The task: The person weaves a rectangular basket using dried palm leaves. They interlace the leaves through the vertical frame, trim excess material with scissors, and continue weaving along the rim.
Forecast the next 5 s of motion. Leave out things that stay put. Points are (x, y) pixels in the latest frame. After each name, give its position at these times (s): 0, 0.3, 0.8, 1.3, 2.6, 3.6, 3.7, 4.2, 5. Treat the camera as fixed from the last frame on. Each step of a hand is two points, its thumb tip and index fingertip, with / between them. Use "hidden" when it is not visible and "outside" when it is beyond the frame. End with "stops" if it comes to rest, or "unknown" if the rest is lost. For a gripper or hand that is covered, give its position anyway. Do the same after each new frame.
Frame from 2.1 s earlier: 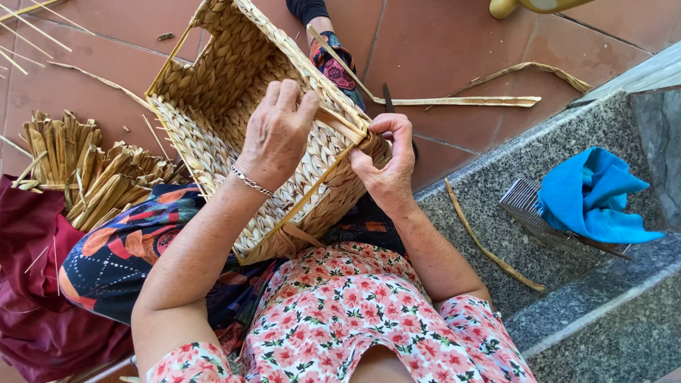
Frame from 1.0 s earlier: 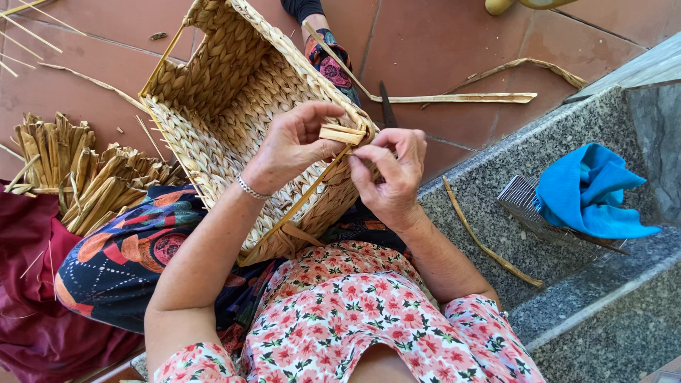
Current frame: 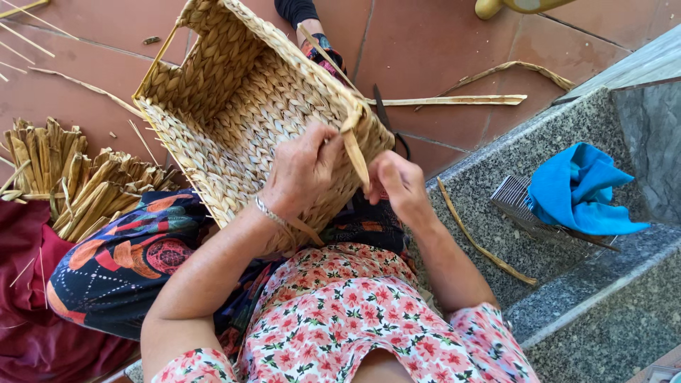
short dried leaf strip: (356, 157) (359, 116) (359, 127) (350, 120) (336, 114) (341, 111) (340, 114) (343, 116) (346, 136)
left hand: (340, 138)/(335, 136) (351, 115)/(342, 112) (349, 115)/(346, 98) (342, 123)/(341, 111) (322, 117)/(323, 107) (336, 127)/(337, 104) (332, 130)/(337, 100) (337, 127)/(335, 101) (338, 137)/(333, 135)
right hand: (384, 161)/(369, 176) (358, 136)/(362, 157) (354, 148)/(363, 164) (336, 145)/(356, 154) (350, 107)/(365, 77) (344, 135)/(355, 126) (345, 139)/(353, 130) (353, 135)/(359, 137) (347, 145)/(353, 163)

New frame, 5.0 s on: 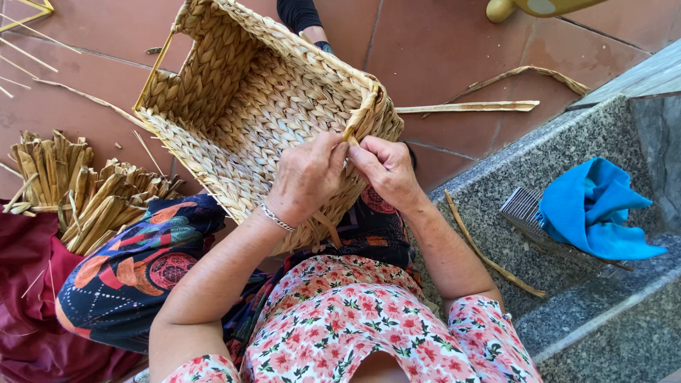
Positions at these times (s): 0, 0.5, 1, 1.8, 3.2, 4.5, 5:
woven rectangular basket: (266, 119) (263, 114) (258, 115) (258, 119) (267, 111) (315, 100) (264, 103)
short dried leaf strip: (352, 140) (356, 145) (352, 119) (347, 124) (345, 132) hidden hidden
long pale dried leaf strip: (438, 109) (438, 109) (438, 109) (438, 109) (438, 109) (413, 121) (459, 69)
left hand: (345, 142)/(339, 139) (343, 145)/(339, 122) (335, 136)/(338, 131) (328, 130)/(331, 125) (340, 140)/(339, 133) (317, 141)/(318, 140) (263, 112)/(279, 111)
right hand: (354, 149)/(358, 167) (358, 156)/(363, 170) (362, 129)/(370, 101) (345, 142)/(349, 97) (344, 143)/(355, 139) (404, 113)/(406, 107) (476, 82)/(478, 78)

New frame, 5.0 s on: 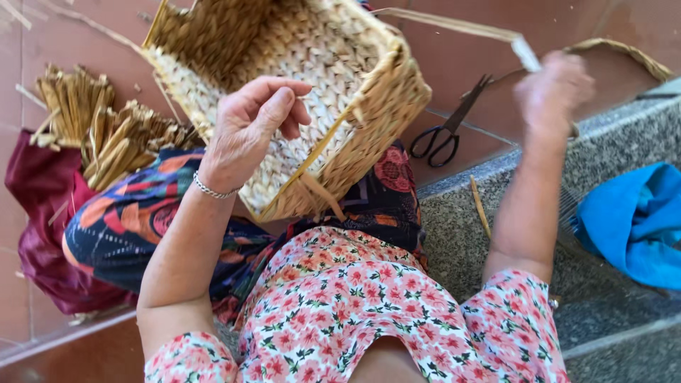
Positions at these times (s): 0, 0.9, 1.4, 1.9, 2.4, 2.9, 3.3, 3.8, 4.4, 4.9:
long pale dried leaf strip: (527, 55) (417, 184) (465, 237) (423, 246) (474, 237) (476, 239) (478, 234) (429, 243) (499, 233) (526, 228)
left hand: (286, 96)/(305, 94) (211, 141)/(236, 131) (382, 198)/(384, 184) (363, 108)/(364, 86) (374, 104)/(374, 108) (373, 108)/(371, 114) (368, 102)/(373, 110) (367, 100)/(371, 103) (345, 113)/(353, 106) (373, 120)/(374, 110)
right hand: (544, 76)/(547, 72) (487, 179)/(498, 177) (375, 188)/(372, 178) (417, 124)/(417, 120) (400, 119)/(404, 120) (390, 117)/(400, 123) (385, 116)/(393, 121) (393, 118)/(397, 118) (396, 127)/(410, 130) (413, 157)/(428, 163)

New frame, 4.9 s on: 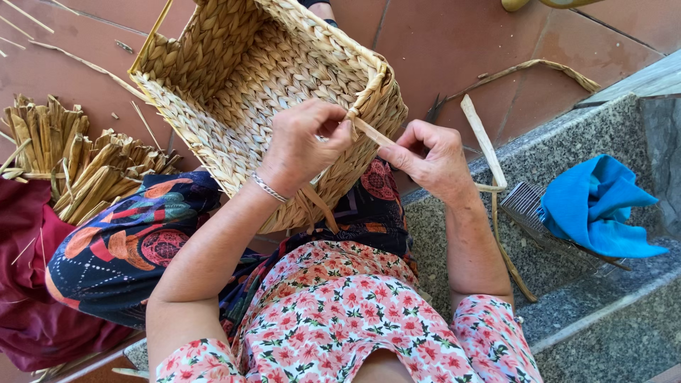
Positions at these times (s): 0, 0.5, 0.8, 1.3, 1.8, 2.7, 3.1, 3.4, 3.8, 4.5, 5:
woven rectangular basket: (268, 106) (271, 107) (272, 103) (258, 102) (263, 98) (270, 93) (269, 97) (268, 98) (268, 93) (266, 86) (258, 89)
long pale dried leaf strip: (484, 187) (429, 183) (366, 221) (324, 176) (60, 82) (238, 132) (250, 144) (250, 144) (326, 185) (599, 216) (308, 21)
left hand: (344, 122)/(344, 113) (350, 125)/(341, 121) (348, 160)/(337, 127) (296, 107)/(309, 115) (100, 77)/(135, 80) (333, 136)/(336, 140) (331, 137)/(326, 119) (329, 138)/(328, 127) (330, 114)/(322, 116) (361, 125)/(348, 88) (326, 82)/(321, 80)
right hand: (384, 151)/(397, 155) (360, 179)/(384, 190) (317, 221)/(336, 211) (332, 126)/(344, 107) (333, 116)/(346, 98) (349, 165)/(339, 159) (347, 170)/(351, 185) (352, 169)/(358, 178) (366, 189)/(368, 194) (668, 275)/(592, 250) outside

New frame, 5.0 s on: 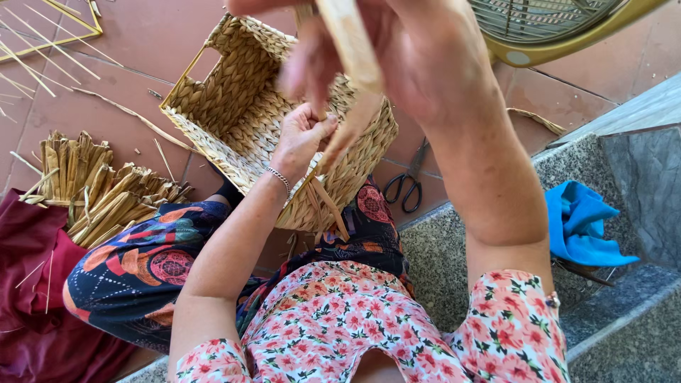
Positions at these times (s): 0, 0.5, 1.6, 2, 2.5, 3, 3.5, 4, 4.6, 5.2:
woven rectangular basket: (279, 122) (281, 135) (284, 112) (288, 104) (286, 97) (295, 98) (291, 93) (296, 99) (287, 102) (295, 112)
long pale dried leaf strip: (346, 43) (313, 98) (257, 125) (273, 115) (447, 265) (283, 296) (254, 46) (253, 85) (268, 120) (287, 131)
left hand: (337, 117)/(333, 115) (340, 118)/(338, 120) (335, 159)/(334, 140) (342, 118)/(341, 102) (346, 116)/(343, 97) (357, 140)/(351, 99) (320, 106)/(322, 114) (293, 83)/(295, 110) (365, 91)/(352, 89) (364, 86)/(363, 108)
right hand: outside (109, 51)/(143, 45) (352, 159)/(348, 167) (359, 139)/(363, 154) (426, 283)/(437, 282) (289, 368)/(252, 312) (352, 125)/(347, 126) (354, 111)/(343, 121) (366, 132)/(362, 138) (385, 167)/(383, 171)

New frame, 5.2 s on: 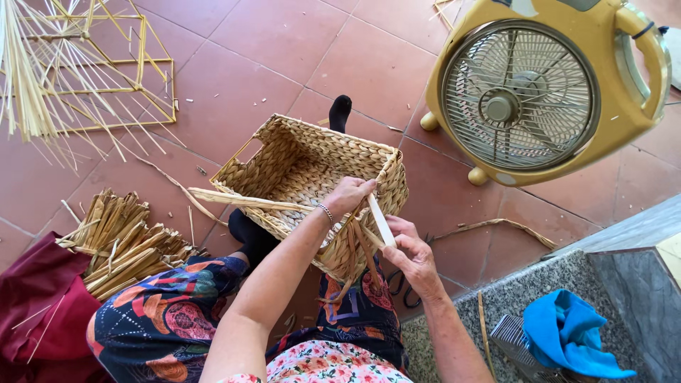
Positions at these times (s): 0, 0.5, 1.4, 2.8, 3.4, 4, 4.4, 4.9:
woven rectangular basket: (313, 194) (314, 183) (308, 180) (317, 179) stops
long pale dried leaf strip: (309, 210) (446, 279) (198, 154) (416, 265) (382, 224) (290, 195) (293, 203) (324, 202)
left hand: (374, 182)/(371, 199) (355, 174)/(356, 182) (335, 193)/(326, 190) (357, 205)/(360, 191) (367, 206)/(361, 189) (357, 210)/(348, 217) (348, 213)/(341, 218) (354, 218)/(350, 207)
right hand: (388, 252)/(386, 255) (440, 284)/(444, 286) (333, 197)/(324, 185) (414, 284)/(417, 277) (381, 261)/(386, 248) (373, 212)/(368, 202) (371, 213)/(370, 215) (393, 253)/(404, 250)

